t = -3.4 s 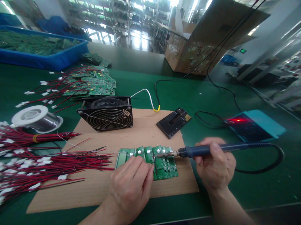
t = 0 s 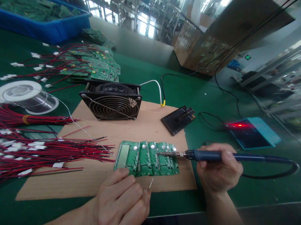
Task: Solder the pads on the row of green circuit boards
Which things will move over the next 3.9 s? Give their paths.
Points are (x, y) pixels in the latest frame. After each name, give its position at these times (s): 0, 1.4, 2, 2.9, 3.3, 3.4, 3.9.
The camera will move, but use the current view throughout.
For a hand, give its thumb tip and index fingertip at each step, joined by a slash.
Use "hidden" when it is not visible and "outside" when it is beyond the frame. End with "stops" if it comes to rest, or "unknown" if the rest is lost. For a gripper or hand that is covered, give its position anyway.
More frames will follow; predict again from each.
blue soldering iron: (209, 156) (226, 149) (219, 149) stops
thin silver solder wire: (87, 134) (93, 131) stops
left hand: (146, 187)/(147, 199) (173, 177)/(168, 197) (170, 169)/(166, 184) (168, 166)/(163, 182) (168, 166)/(164, 183) (168, 166)/(164, 182) (167, 163)/(163, 178)
right hand: (225, 148)/(210, 151) (241, 143)/(223, 145) (233, 143)/(216, 145) (232, 144)/(217, 146) (237, 146)/(220, 147) (236, 146)/(220, 147) (234, 145)/(218, 147)

